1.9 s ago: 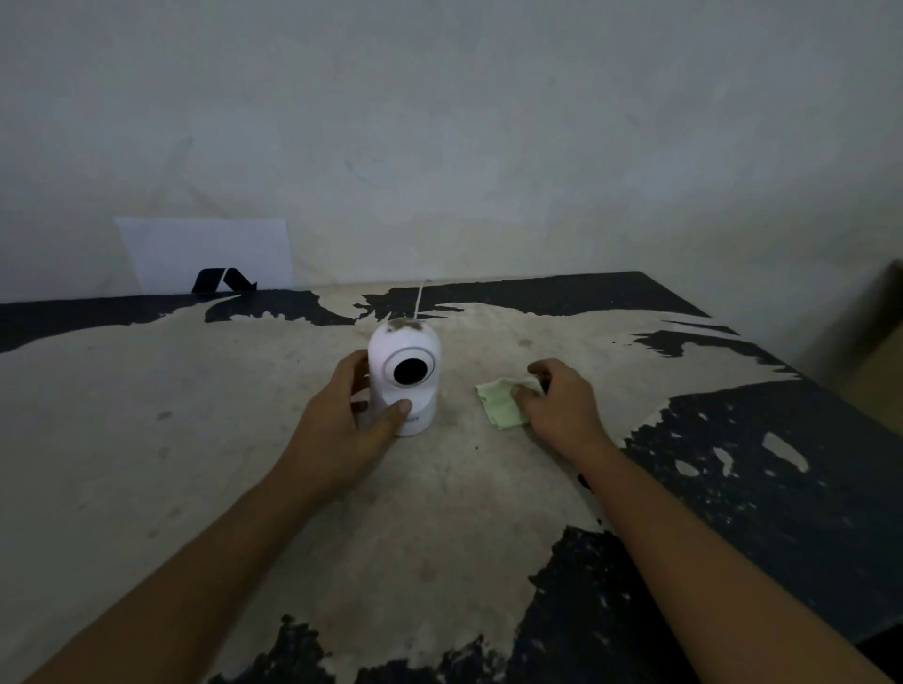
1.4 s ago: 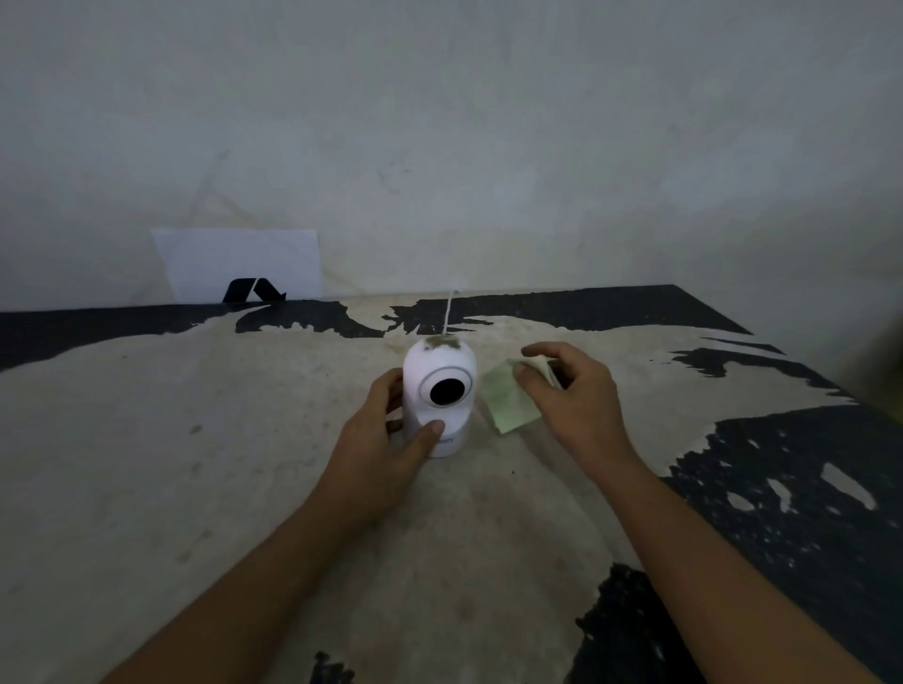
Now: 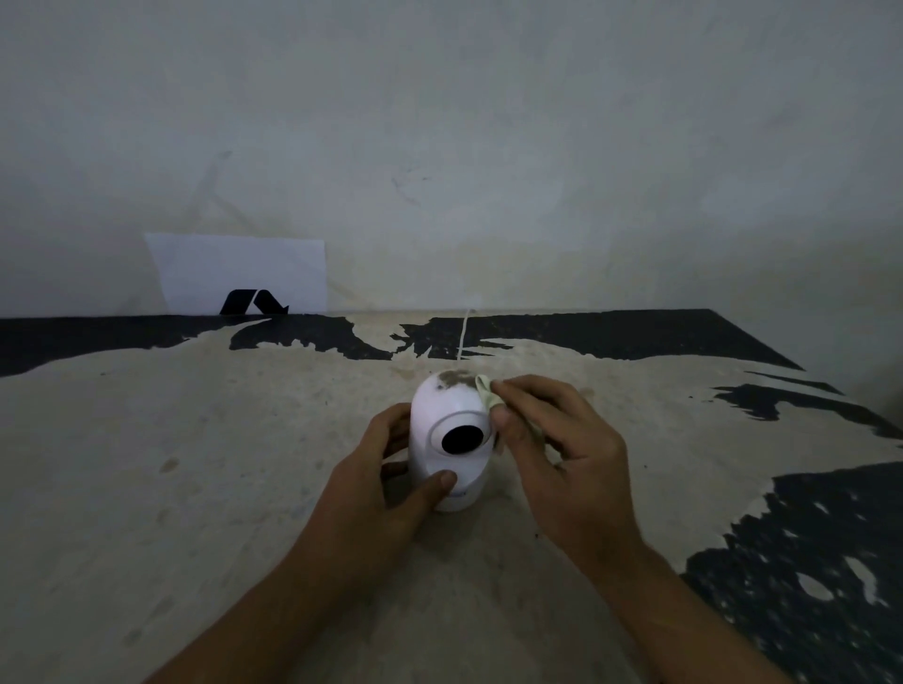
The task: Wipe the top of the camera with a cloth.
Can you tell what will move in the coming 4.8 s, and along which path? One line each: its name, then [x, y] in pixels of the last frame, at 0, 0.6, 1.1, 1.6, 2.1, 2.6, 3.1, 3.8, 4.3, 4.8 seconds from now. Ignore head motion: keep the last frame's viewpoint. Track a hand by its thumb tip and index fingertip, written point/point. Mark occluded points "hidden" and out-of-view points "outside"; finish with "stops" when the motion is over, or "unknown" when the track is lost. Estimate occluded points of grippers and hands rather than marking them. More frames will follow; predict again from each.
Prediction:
light green cloth: [492, 395] [492, 405] [509, 400] [531, 402] [516, 399] [503, 423] [531, 417] [501, 493] [509, 487] [518, 492]
right hand: [502, 413]/[504, 381] [508, 420]/[502, 382] [512, 419]/[509, 375] [526, 418]/[515, 380] [518, 419]/[511, 378] [496, 444]/[480, 400] [515, 438]/[503, 404] [494, 501]/[479, 481] [509, 484]/[496, 467] [501, 466]/[501, 463]

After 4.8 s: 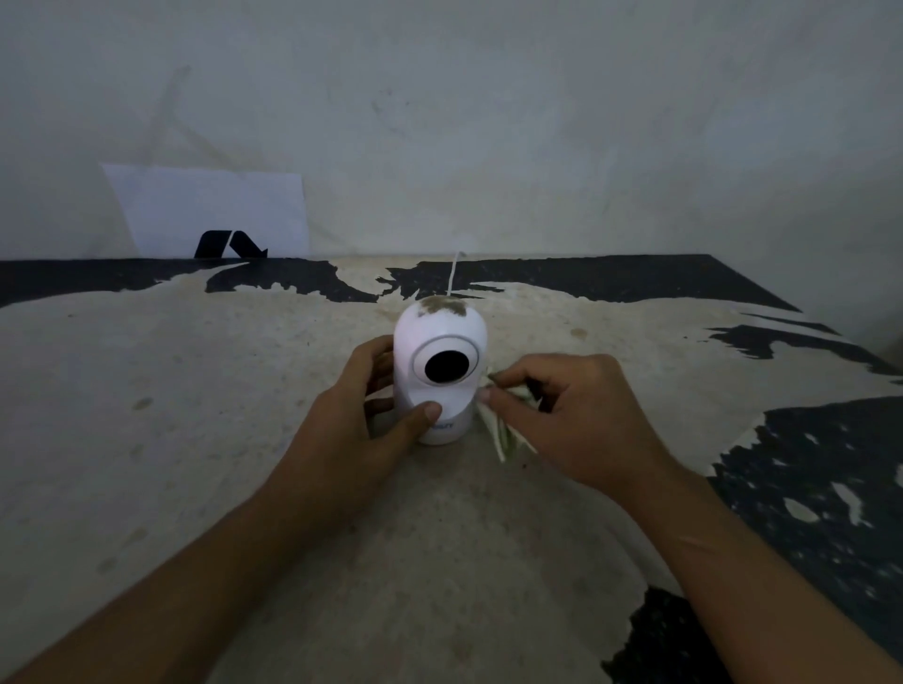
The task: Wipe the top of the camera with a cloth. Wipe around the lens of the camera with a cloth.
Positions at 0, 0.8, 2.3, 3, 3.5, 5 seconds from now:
light green cloth: [505, 422] [478, 458] [413, 425] [471, 354] [482, 355] [495, 307]
left hand: [441, 417]/[411, 334] [421, 384]/[415, 334] [400, 370]/[410, 338] [430, 404]/[408, 327] stops
right hand: [487, 395]/[488, 393] [457, 432]/[458, 425] [433, 449]/[419, 421] [479, 380]/[476, 333] [507, 359]/[487, 323] [518, 322]/[499, 286]

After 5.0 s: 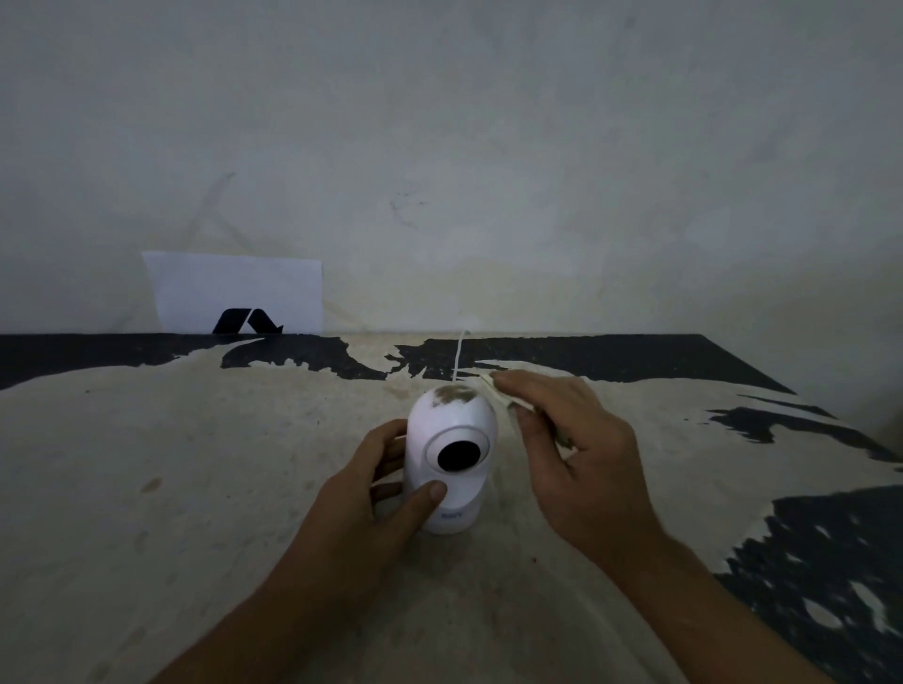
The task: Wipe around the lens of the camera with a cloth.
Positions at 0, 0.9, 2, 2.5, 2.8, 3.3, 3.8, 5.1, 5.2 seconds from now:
light green cloth: [505, 398] [493, 413] [498, 418] [512, 413] [511, 414] [507, 401] [489, 398] [487, 415] [494, 412]
right hand: [527, 413]/[509, 378] [506, 429]/[503, 397] [510, 436]/[501, 396] [525, 428]/[506, 391] [521, 425]/[500, 390] [517, 410]/[492, 383] [510, 404]/[479, 378] [480, 449]/[478, 406] [507, 433]/[504, 402]

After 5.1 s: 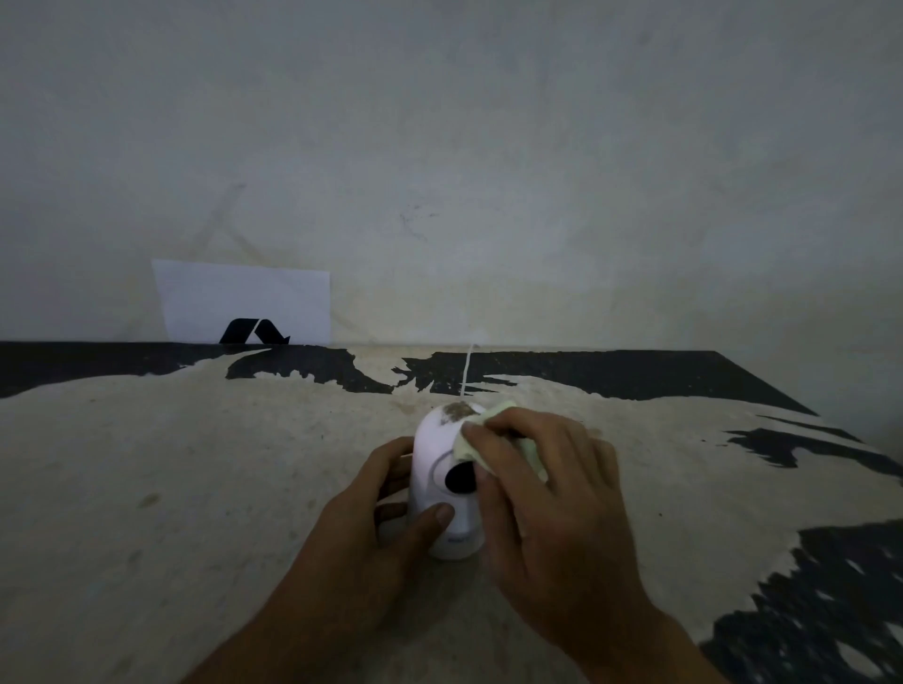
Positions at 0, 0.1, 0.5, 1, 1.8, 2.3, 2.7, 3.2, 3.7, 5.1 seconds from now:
light green cloth: [497, 436] [504, 432] [490, 428] [489, 432] [491, 439] [477, 442] [470, 454] [492, 442] [494, 449] [491, 430]
right hand: [489, 472]/[487, 426] [518, 455]/[514, 421] [507, 456]/[490, 425] [501, 461]/[481, 428] [506, 469]/[498, 416] [500, 458]/[478, 424] [488, 476]/[473, 433] [493, 468]/[496, 425] [504, 464]/[496, 427] [510, 441]/[485, 411]

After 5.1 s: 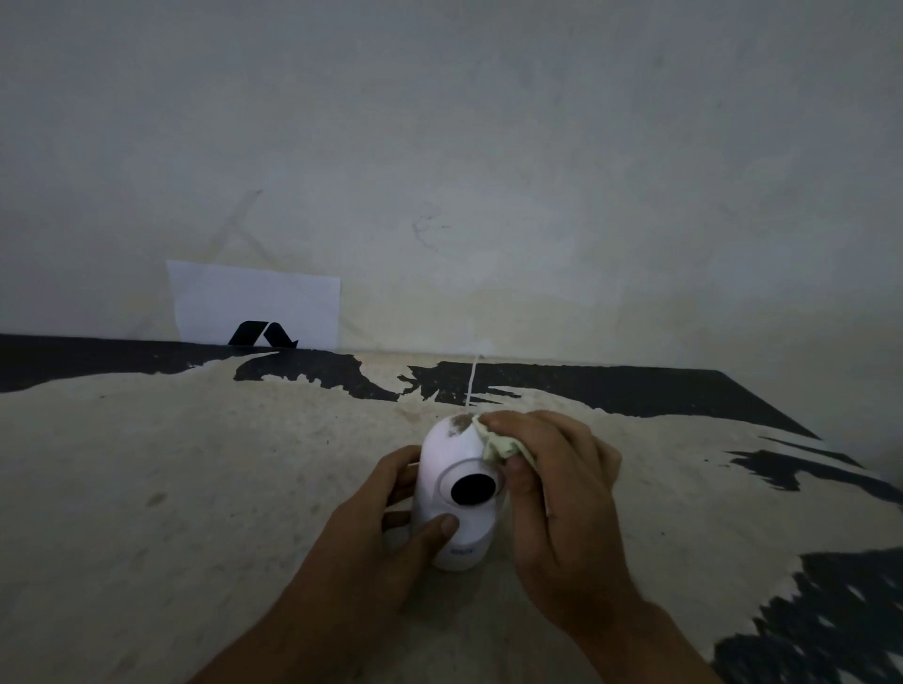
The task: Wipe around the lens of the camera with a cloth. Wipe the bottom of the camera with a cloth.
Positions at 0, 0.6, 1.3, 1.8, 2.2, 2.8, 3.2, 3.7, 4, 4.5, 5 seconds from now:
light green cloth: [499, 443] [528, 442] [537, 505] [536, 515] [513, 510] [443, 495] [447, 485] [437, 462] [434, 454] [444, 459] [440, 459]
left hand: [458, 524]/[441, 451] [460, 524]/[440, 450] [459, 530]/[442, 446] [460, 533]/[440, 453] [395, 469]/[388, 439] [424, 489]/[424, 451] [442, 481]/[442, 421] [423, 448]/[437, 412] [431, 442]/[421, 415] [428, 434]/[445, 420] [466, 485]/[464, 435]
right hand: [518, 454]/[493, 423] [528, 448]/[503, 448] [515, 502]/[520, 515] [516, 522]/[528, 543] [533, 483]/[529, 480] [466, 528]/[468, 462] [488, 517]/[471, 450] [511, 475]/[514, 432] [460, 509]/[491, 428] stops

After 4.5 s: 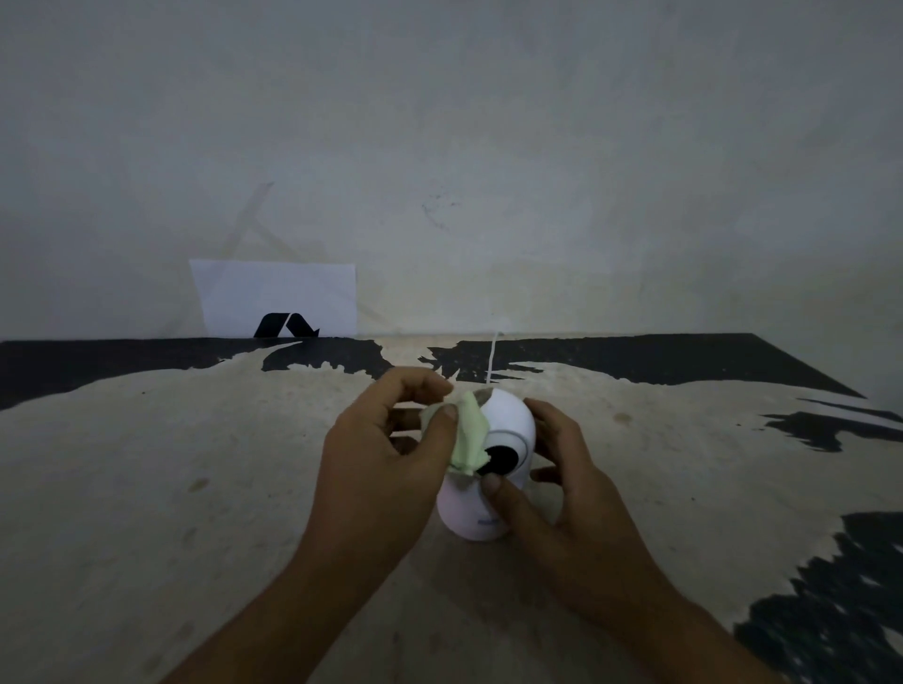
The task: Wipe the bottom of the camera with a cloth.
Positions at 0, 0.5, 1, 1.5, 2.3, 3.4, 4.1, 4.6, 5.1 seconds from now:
light green cloth: [464, 433] [460, 433] [493, 427] [448, 410] [492, 408] [500, 409] [494, 406] [469, 399] [507, 423]
left hand: [447, 410]/[463, 394] [487, 456]/[483, 408] [483, 471]/[484, 417] [444, 419]/[449, 382] [479, 459]/[481, 415] [478, 452]/[491, 408] [484, 445]/[489, 401] [473, 420]/[474, 392] [487, 456]/[504, 412]

